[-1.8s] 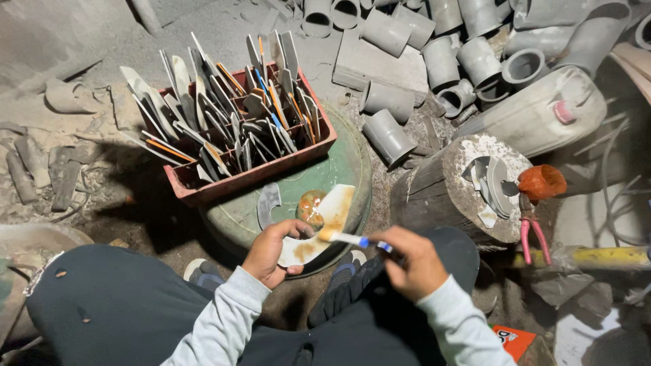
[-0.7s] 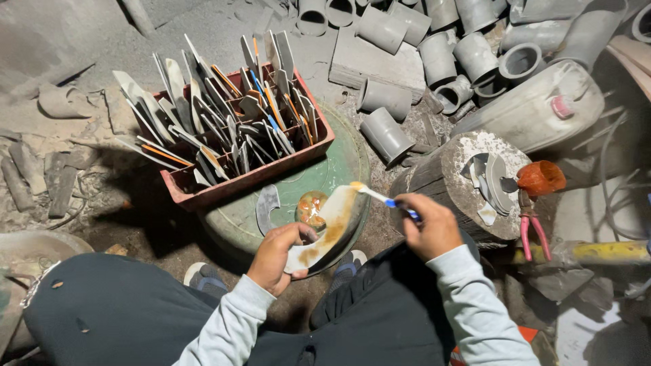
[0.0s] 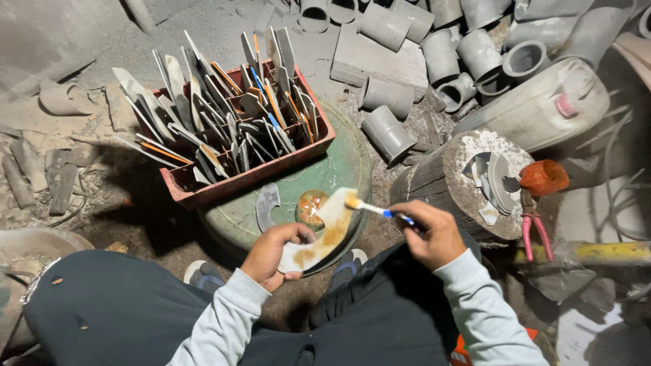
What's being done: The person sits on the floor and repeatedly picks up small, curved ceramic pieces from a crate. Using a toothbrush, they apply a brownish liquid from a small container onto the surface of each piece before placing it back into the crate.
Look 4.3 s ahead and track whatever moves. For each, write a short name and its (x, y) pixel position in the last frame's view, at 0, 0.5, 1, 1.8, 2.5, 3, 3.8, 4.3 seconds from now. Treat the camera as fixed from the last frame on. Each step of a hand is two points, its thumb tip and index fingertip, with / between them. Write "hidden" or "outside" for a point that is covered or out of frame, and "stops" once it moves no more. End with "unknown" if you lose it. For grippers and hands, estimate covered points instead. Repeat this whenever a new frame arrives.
blue and white toothbrush: (384, 212) (354, 233) (344, 250) (341, 230) (387, 207) (372, 199) (324, 210) (358, 237)
white curved flat piece: (331, 234) (320, 230) (317, 222) (298, 197) (329, 262) (320, 256) (280, 213) (284, 210)
left hand: (296, 233)/(307, 238) (291, 233)/(302, 236) (287, 226)/(297, 229) (300, 221)/(310, 201) (302, 242)/(343, 253) (300, 256)/(330, 253) (276, 231)/(280, 215) (279, 225)/(284, 211)
right hand: (409, 225)/(393, 208) (379, 242)/(365, 228) (372, 265)/(356, 245) (337, 248)/(322, 250) (386, 226)/(376, 229) (372, 215)/(362, 216) (340, 215)/(329, 204) (362, 244)/(365, 234)

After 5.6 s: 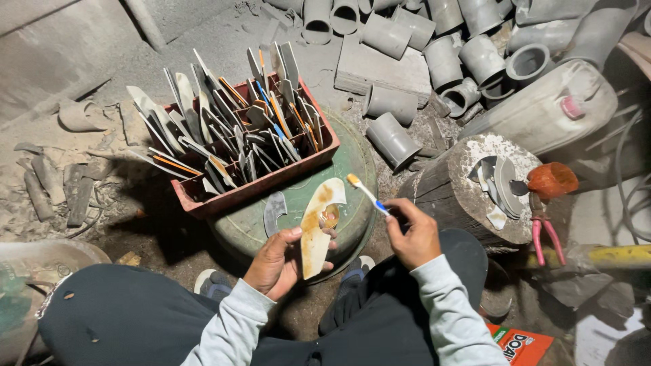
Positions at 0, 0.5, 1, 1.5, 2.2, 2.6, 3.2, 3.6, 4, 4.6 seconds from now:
blue and white toothbrush: (378, 204) (372, 208) (359, 215) (379, 197) (383, 207) (373, 213) (371, 214) (368, 209) (349, 214) (345, 211)
white curved flat piece: (311, 224) (314, 223) (310, 220) (314, 223) (244, 190) (180, 199) (162, 194) (150, 192) (168, 191) (168, 191)
left hand: (297, 229)/(321, 224) (298, 227)/(324, 221) (295, 225)/(321, 220) (297, 232)/(326, 226) (224, 238)/(234, 213) (163, 218)/(166, 193) (192, 190)/(196, 172) (201, 187)/(197, 191) (259, 221)/(258, 211) (279, 226)/(258, 220)
right hand: (388, 215)/(384, 202) (386, 221)/(381, 207) (379, 223)/(376, 210) (388, 210)/(383, 198) (392, 213)/(389, 204) (383, 220)/(379, 210) (380, 218)/(377, 210) (378, 216)/(375, 208) (362, 223)/(358, 209) (352, 219)/(351, 206)

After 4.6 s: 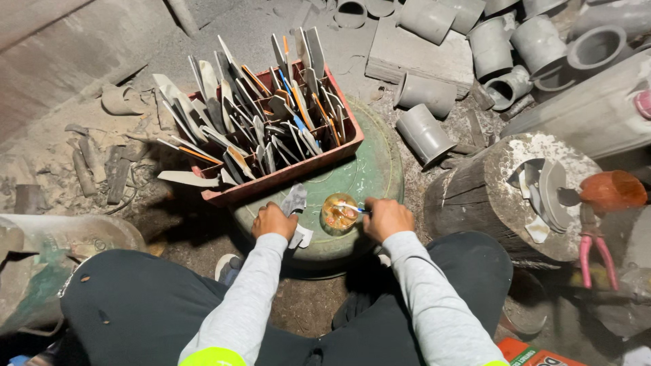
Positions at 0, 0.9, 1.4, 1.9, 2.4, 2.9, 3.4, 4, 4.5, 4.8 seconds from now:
blue and white toothbrush: (360, 209) (357, 210) (364, 214) (372, 212) (387, 240) (384, 227) (385, 218) (386, 213) (368, 235) (364, 238)
grey curved flat piece: (292, 204) (275, 225) (266, 219) (269, 209) (270, 208) (293, 215) (304, 221) stops
left hand: (294, 218)/(274, 210) (268, 215)/(279, 215) (261, 208)/(277, 208) (260, 204)/(278, 202) (257, 200)/(277, 200) (280, 207)/(299, 205) (290, 214)/(309, 214) (284, 210)/(305, 208) stops
right hand: (367, 218)/(367, 204) (371, 219)/(361, 208) (375, 219)/(373, 212) (386, 215)/(383, 212) (401, 245)/(399, 235) (395, 241)/(393, 229) (384, 235)/(385, 221) (397, 230)/(399, 216) (386, 246)/(384, 230) (381, 248)/(379, 233)

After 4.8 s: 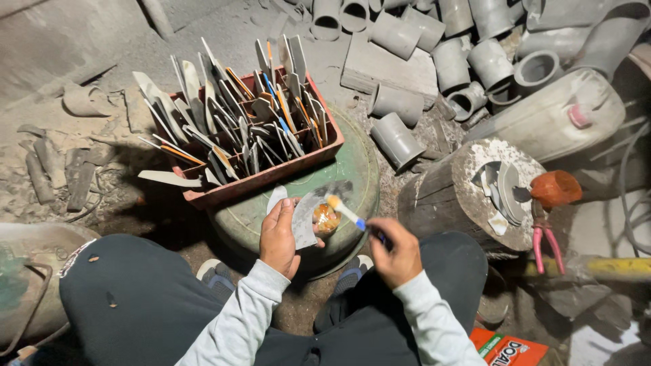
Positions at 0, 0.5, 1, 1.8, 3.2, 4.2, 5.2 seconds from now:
blue and white toothbrush: (360, 224) (381, 206) (337, 228) (358, 212) (386, 208) (342, 211) (370, 222)
grey curved flat piece: (308, 203) (313, 204) (308, 202) (312, 205) (299, 194) (281, 173) (323, 205)
left hand: (286, 198)/(304, 198) (288, 201)/(306, 201) (277, 198)/(300, 201) (284, 203)/(304, 204) (268, 201)/(287, 199) (277, 204)/(288, 186) (295, 236)/(299, 208)
right hand: (376, 232)/(374, 218) (390, 216)/(391, 204) (355, 239)/(351, 223) (370, 223)/(370, 210) (387, 215)/(386, 210) (351, 220)/(349, 207) (388, 229)/(386, 218)

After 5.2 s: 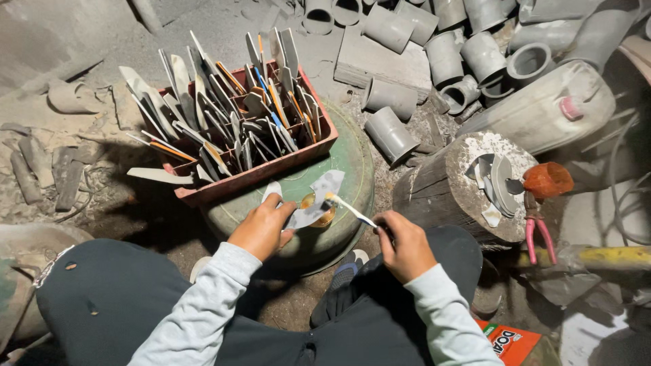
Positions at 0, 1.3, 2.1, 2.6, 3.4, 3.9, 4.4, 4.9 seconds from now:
blue and white toothbrush: (366, 221) (371, 211) (370, 224) (369, 211) (357, 236) (424, 188) (369, 218) (383, 260)
grey curved flat piece: (319, 203) (341, 216) (335, 206) (342, 217) (332, 202) (322, 191) (328, 202) (347, 300)
left hand: (291, 236)/(294, 207) (300, 238)/(311, 210) (301, 237)/(306, 209) (299, 243)/(309, 213) (306, 234)/(301, 205) (301, 214)/(322, 218) (330, 232)/(346, 233) (310, 323)/(341, 289)
right hand: (384, 228)/(382, 217) (390, 225)/(384, 213) (393, 238)/(384, 221) (392, 225)/(388, 212) (378, 253)/(370, 238) (425, 196)/(416, 198) (344, 245)/(350, 227) (411, 301)/(375, 285)

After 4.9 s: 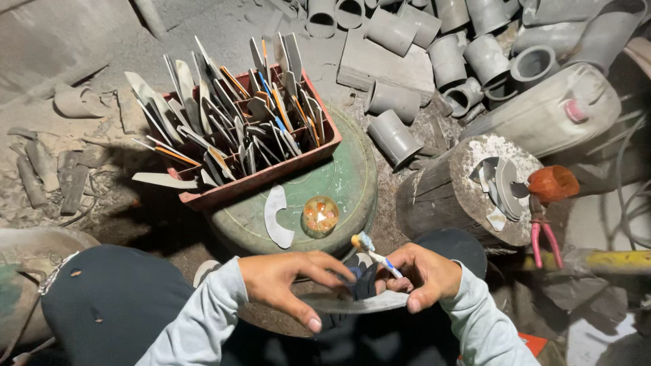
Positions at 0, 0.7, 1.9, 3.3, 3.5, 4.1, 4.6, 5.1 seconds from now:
blue and white toothbrush: (387, 264) (342, 214) (372, 233) (388, 213) (363, 220) (377, 214) (380, 209) (393, 211)
grey curved flat piece: (351, 304) (298, 194) (295, 204) (317, 225) (318, 225) stops
left hand: (314, 328)/(345, 294) (286, 236)/(288, 210) (289, 219)/(309, 215) (301, 232)/(331, 233) (304, 229)/(334, 229) (310, 231)/(336, 229) (301, 229)/(331, 227) (303, 228)/(334, 229)
right hand: (415, 306)/(379, 289) (360, 229)/(352, 213) (385, 238)/(381, 231) (401, 217)/(396, 206) (388, 227)/(379, 214) (382, 224)/(381, 213) (393, 220)/(389, 209) (402, 220)/(399, 210)

